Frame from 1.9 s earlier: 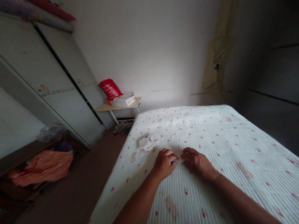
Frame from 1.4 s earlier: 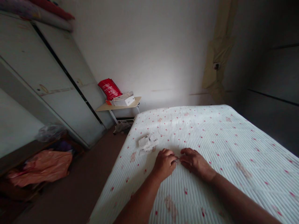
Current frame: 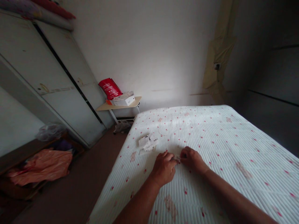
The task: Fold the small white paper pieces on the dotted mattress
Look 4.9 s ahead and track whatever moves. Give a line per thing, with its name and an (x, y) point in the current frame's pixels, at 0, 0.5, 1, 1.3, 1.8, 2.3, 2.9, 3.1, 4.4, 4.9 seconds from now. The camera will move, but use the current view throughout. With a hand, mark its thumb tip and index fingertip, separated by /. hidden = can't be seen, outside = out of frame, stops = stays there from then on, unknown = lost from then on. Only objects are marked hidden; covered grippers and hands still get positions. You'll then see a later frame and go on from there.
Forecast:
left hand: (174, 167)/(180, 164) (175, 167)/(182, 164) (174, 167)/(181, 165) (175, 167)/(182, 165) (174, 167)/(182, 164) (175, 167)/(182, 164) (174, 168)/(179, 166) (175, 168)/(180, 166) (173, 162)/(174, 160) (175, 162)/(179, 162)

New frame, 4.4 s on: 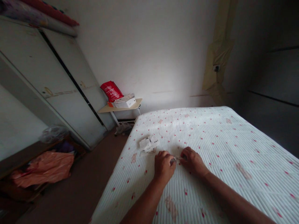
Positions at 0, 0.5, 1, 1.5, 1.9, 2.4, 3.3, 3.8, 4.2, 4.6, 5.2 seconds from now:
small folded white paper: (177, 160) (179, 160) (180, 160) (182, 159) (179, 153) (178, 150) (176, 154) stops
left hand: (174, 163)/(175, 161) (176, 163)/(179, 163) (179, 164)/(178, 155) (177, 161)/(181, 156) (175, 156)/(178, 153) (175, 150)/(176, 149) (173, 153)/(174, 150) (175, 156)/(176, 147) stops
right hand: (183, 158)/(182, 159) (183, 159)/(182, 158) (191, 160)/(187, 160) (187, 160)/(184, 159) (185, 154)/(183, 155) (187, 152)/(184, 150) (182, 160)/(181, 159) (181, 161)/(181, 159) (181, 160)/(180, 158) (181, 160)/(180, 158) (180, 161)/(178, 155)

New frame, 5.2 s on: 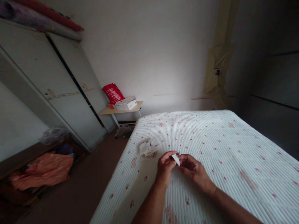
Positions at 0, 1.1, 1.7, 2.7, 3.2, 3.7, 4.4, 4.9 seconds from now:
right hand: (181, 167)/(179, 161) (182, 165)/(179, 156) (184, 165)/(179, 158) (184, 165)/(180, 155) (184, 163)/(181, 154) (183, 163)/(180, 159) (184, 164)/(186, 163) (182, 164)/(184, 161)

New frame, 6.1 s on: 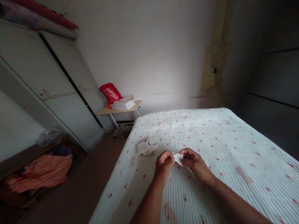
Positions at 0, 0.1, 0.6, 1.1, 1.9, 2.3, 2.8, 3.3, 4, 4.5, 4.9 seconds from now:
left hand: (175, 162)/(173, 161) (175, 161)/(173, 160) (177, 161)/(171, 157) (176, 161)/(171, 156) (178, 160)/(175, 153) (177, 160)/(178, 153) (176, 161)/(177, 158) (175, 161)/(176, 159) (174, 156)/(172, 157) (176, 157)/(173, 159) (176, 156)/(174, 159)
right hand: (181, 161)/(181, 156) (181, 161)/(180, 155) (182, 163)/(180, 152) (181, 161)/(179, 151) (182, 158)/(181, 156) (184, 160)/(180, 156) (185, 161)/(179, 158) (183, 159)/(180, 159) (183, 154)/(179, 155) (183, 154)/(180, 158) (180, 157)/(180, 159)

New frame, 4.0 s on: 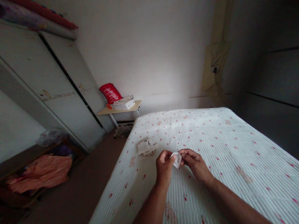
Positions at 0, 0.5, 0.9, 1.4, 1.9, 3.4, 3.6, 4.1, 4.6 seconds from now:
small folded white paper: (177, 160) (177, 161) (177, 162) (179, 163) (179, 163) (181, 167) stops
left hand: (174, 155)/(172, 157) (176, 156)/(173, 159) (176, 156)/(174, 158) (178, 157)/(177, 161) (178, 156)/(174, 164) (181, 165)/(179, 166) (181, 167)/(179, 166) (183, 167)/(180, 165) (183, 168)/(180, 166)
right hand: (183, 153)/(179, 154) (183, 154)/(180, 158) (180, 157)/(180, 159) (182, 156)/(182, 160) (182, 157)/(181, 160) (182, 161)/(182, 163) (182, 159)/(183, 163) (182, 159)/(182, 161) (182, 158)/(185, 162)

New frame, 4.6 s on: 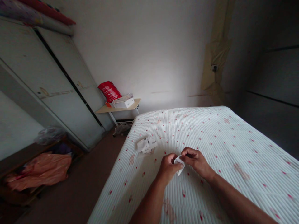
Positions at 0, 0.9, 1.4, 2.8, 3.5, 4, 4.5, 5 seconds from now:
left hand: (182, 166)/(179, 164) (177, 160)/(177, 158) (173, 160)/(176, 160) (177, 160)/(177, 163) (178, 161)/(178, 161) stops
right hand: (181, 156)/(184, 159) (178, 156)/(180, 159) (181, 160)/(180, 162) (183, 158)/(182, 159) (188, 164)/(182, 166) (189, 172)/(187, 178) (188, 166)/(182, 169) (189, 162)/(182, 159)

